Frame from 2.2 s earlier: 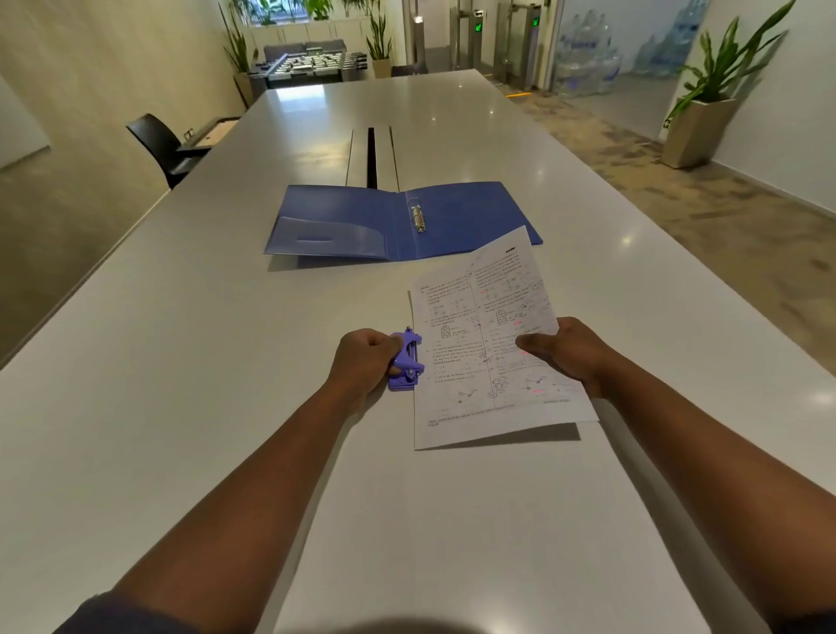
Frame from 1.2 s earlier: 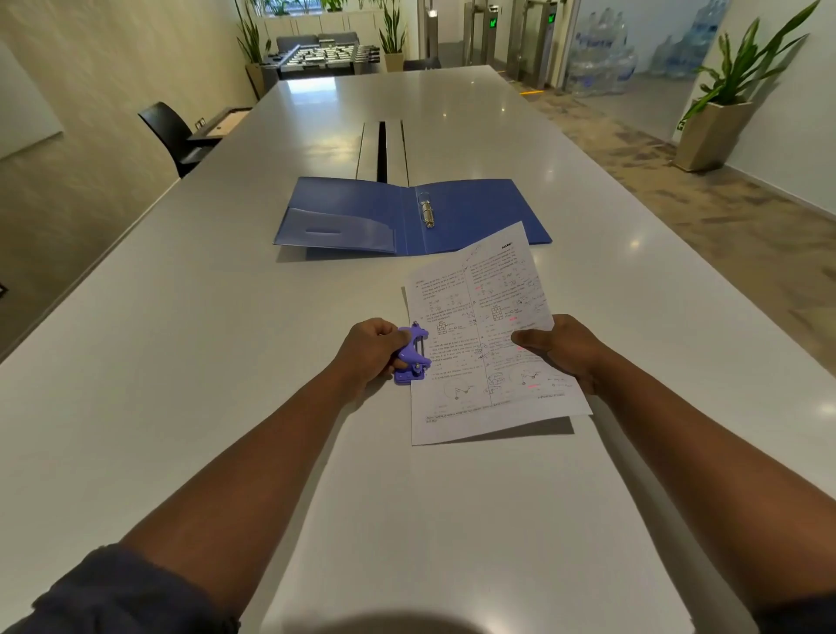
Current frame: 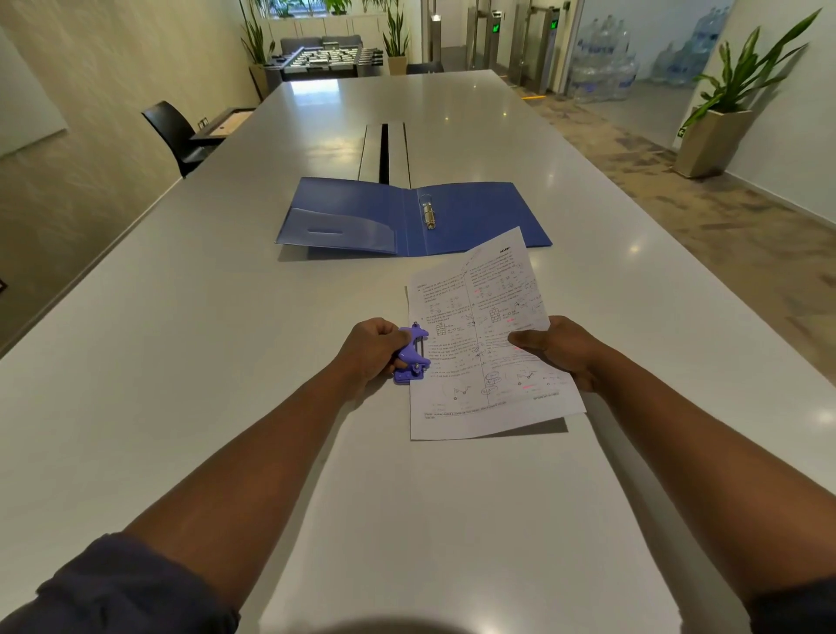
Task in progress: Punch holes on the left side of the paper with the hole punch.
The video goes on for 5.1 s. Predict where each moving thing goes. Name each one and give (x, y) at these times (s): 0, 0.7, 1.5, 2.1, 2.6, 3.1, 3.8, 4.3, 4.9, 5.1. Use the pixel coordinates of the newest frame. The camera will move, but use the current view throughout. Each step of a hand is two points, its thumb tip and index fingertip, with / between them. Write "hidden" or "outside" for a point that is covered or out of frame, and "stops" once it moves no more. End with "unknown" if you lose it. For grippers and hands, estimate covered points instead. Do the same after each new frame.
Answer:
printed sheet of paper: (479, 344) (480, 345) (480, 347) (481, 347) (480, 347) (481, 347) (483, 344) (482, 344) (485, 343) (499, 347)
left hand: (407, 334)/(402, 343) (407, 334)/(402, 343) (408, 339)/(396, 346) (406, 339)/(379, 361) (406, 341)/(385, 366) (410, 334)/(399, 364) (406, 345)/(407, 365) (404, 342)/(409, 364) (393, 347)/(397, 367) (394, 346)/(390, 366)
right hand: (512, 339)/(506, 331) (512, 341)/(505, 333) (512, 341)/(505, 333) (513, 339)/(504, 331) (512, 339)/(505, 333) (513, 340)/(506, 335) (513, 338)/(506, 334) (514, 340)/(507, 334) (517, 339)/(509, 332) (531, 343)/(523, 335)

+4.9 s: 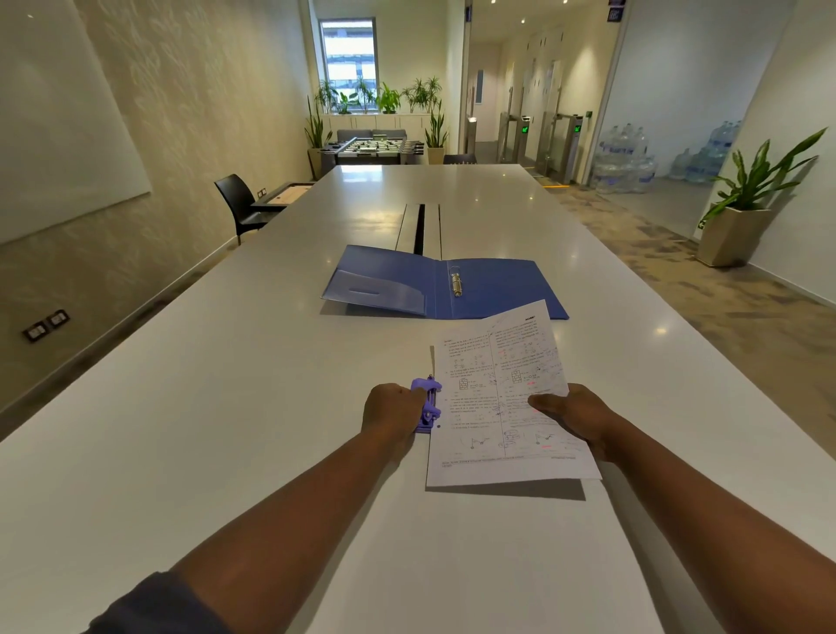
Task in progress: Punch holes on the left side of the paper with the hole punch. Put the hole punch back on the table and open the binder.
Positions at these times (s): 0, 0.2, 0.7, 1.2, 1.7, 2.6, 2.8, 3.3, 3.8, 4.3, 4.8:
purple hole punch: (426, 405) (428, 407) (423, 405) (423, 405) (423, 405) (423, 405) (423, 405) (426, 411) (322, 401) (206, 401) (208, 405)
printed sheet of paper: (503, 403) (516, 408) (577, 408) (686, 442) (699, 446) (691, 431) stops
left hand: (418, 397)/(421, 415) (419, 396)/(414, 413) (493, 379)/(480, 373) (617, 425)/(614, 418) (656, 430)/(641, 407) (642, 418)/(628, 403) (598, 405)/(598, 391) (427, 374)/(411, 362) (308, 391)/(318, 381) (190, 387)/(201, 380) (188, 393)/(193, 380)
right hand: (532, 400)/(526, 393) (545, 404)/(538, 397) (618, 408)/(609, 399) (743, 446)/(726, 429) (762, 439)/(775, 425) (729, 413)/(745, 399) (665, 400)/(673, 380) (445, 432)/(456, 371) (310, 428)/(331, 382) (174, 428)/(210, 399) (172, 433)/(211, 382)

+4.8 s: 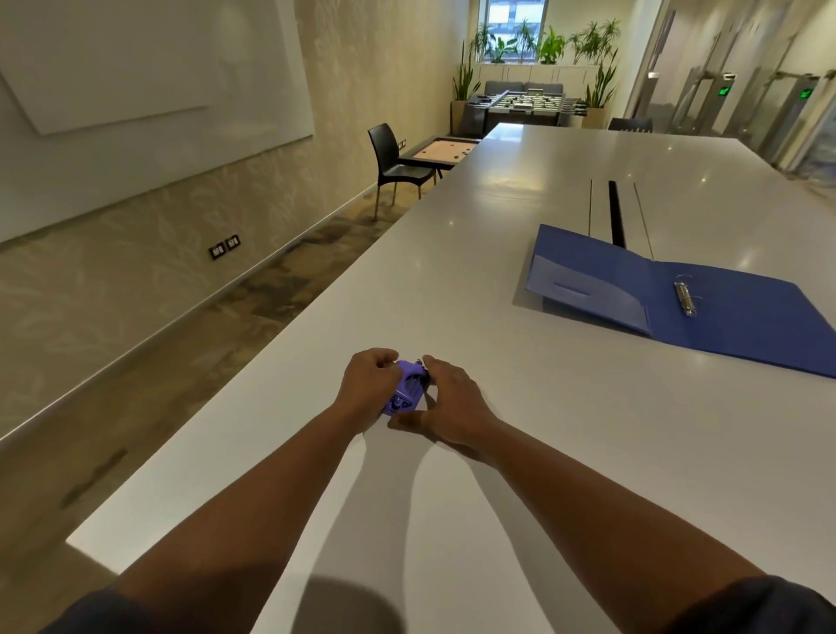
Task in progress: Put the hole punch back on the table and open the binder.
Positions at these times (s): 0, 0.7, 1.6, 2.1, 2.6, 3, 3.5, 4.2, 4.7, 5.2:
blue ring binder: (665, 299) (665, 299) (669, 301) (675, 322) (693, 368) (697, 410) (682, 435) (669, 489) (674, 496) (675, 495)
left hand: (397, 374)/(398, 359) (607, 398)/(607, 373) (644, 326)/(617, 307) (635, 350)/(617, 333) (657, 421)/(634, 374) (682, 456)/(649, 457) (686, 506)/(659, 467) (746, 552)/(680, 495) (758, 562)/(689, 494) (738, 518)/(704, 495)
right hand: (389, 419)/(418, 367) (655, 435)/(686, 389) (722, 369)/(741, 343) (740, 405)/(752, 379) (771, 489)/(766, 450) (800, 549)/(792, 555) (747, 492)/(769, 495) (723, 504)/(719, 519) (734, 514)/(732, 523) (734, 516)/(744, 534)

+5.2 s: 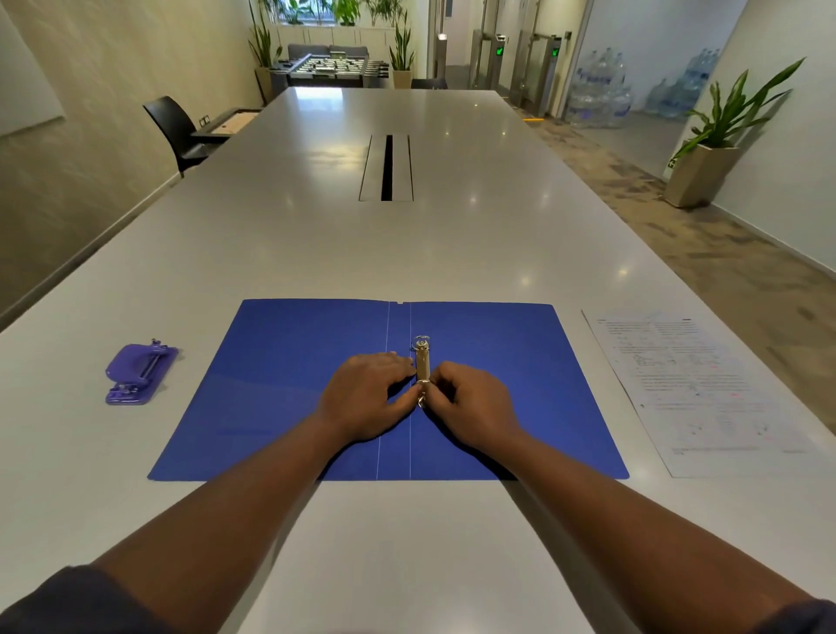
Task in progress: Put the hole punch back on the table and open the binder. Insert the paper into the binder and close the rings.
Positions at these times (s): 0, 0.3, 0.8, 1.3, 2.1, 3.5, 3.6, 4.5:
left hand: (423, 383)/(414, 376) (420, 380)/(402, 393) (414, 384)/(413, 389) (414, 383)/(416, 379) (414, 383)/(416, 382) (583, 410)/(568, 391) (620, 414)/(610, 386) (668, 410)/(631, 412)
right hand: (426, 383)/(438, 394) (428, 380)/(443, 401) (425, 377)/(445, 405) (424, 376)/(443, 405) (428, 378)/(445, 406) (591, 372)/(586, 372) (631, 377)/(626, 375) (720, 380)/(756, 396)

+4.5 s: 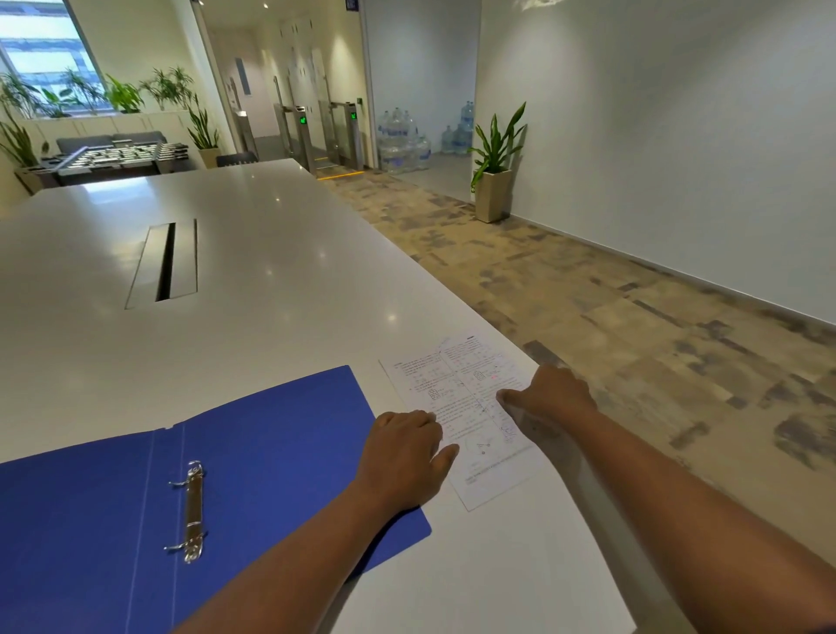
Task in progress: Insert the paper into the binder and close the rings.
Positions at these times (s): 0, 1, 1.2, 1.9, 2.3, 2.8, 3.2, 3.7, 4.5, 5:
printed sheet of paper: (473, 412) (473, 411) (475, 406) (444, 400) (329, 346) (257, 383) (249, 399) (235, 448) (235, 440) (238, 438)
left hand: (454, 444)/(429, 457) (455, 444)/(432, 451) (455, 444)/(433, 451) (424, 409)/(409, 388) (292, 366)/(293, 354) (179, 414)/(168, 393) (182, 421)/(178, 403) (175, 516)/(162, 488) (186, 509)/(171, 484) (196, 513)/(178, 487)
right hand: (491, 395)/(532, 391) (532, 405)/(540, 396) (538, 389)/(527, 380) (496, 365)/(462, 360) (394, 323)/(350, 318) (332, 400)/(311, 379) (310, 371)/(294, 382) (286, 402)/(285, 422) (281, 399)/(275, 412) (270, 393)/(261, 396)

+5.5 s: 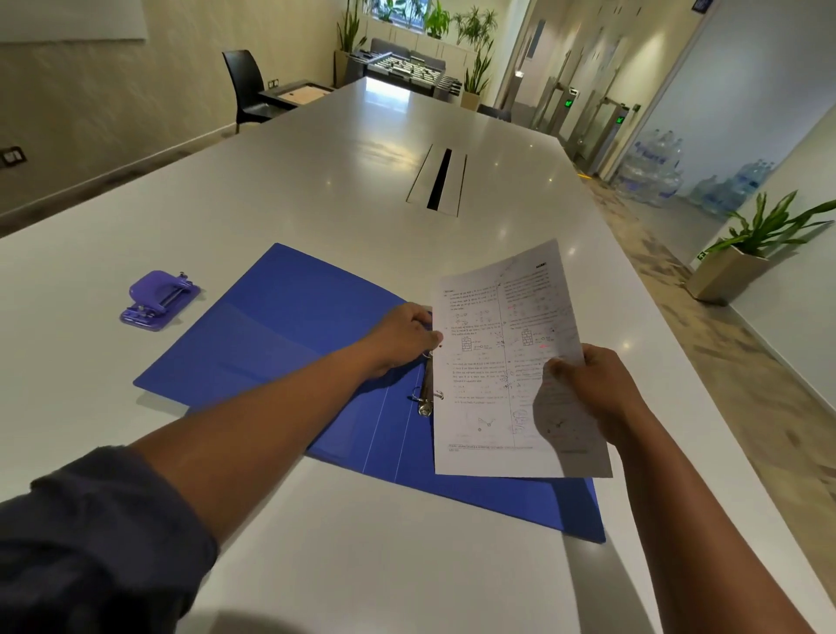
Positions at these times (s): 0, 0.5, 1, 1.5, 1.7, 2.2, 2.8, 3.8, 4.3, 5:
printed sheet of paper: (506, 370) (509, 372) (509, 367) (506, 362) (507, 360) (510, 365) (511, 383) (501, 406) stops
left hand: (439, 335)/(433, 328) (443, 343)/(446, 333) (445, 341)/(451, 332) (437, 347)/(450, 332) (438, 347)/(449, 335) (444, 348)/(451, 333) (444, 345)/(443, 337) (433, 416)/(431, 345) (420, 391)/(419, 393) (437, 357)/(432, 361)
right hand: (555, 365)/(543, 363) (557, 370)/(544, 366) (558, 360)/(546, 362) (553, 345)/(541, 349) (552, 340)/(536, 341) (559, 343)/(548, 343) (562, 385)/(552, 392) (500, 401)/(515, 375) (444, 392)/(443, 401) (458, 361)/(454, 372)

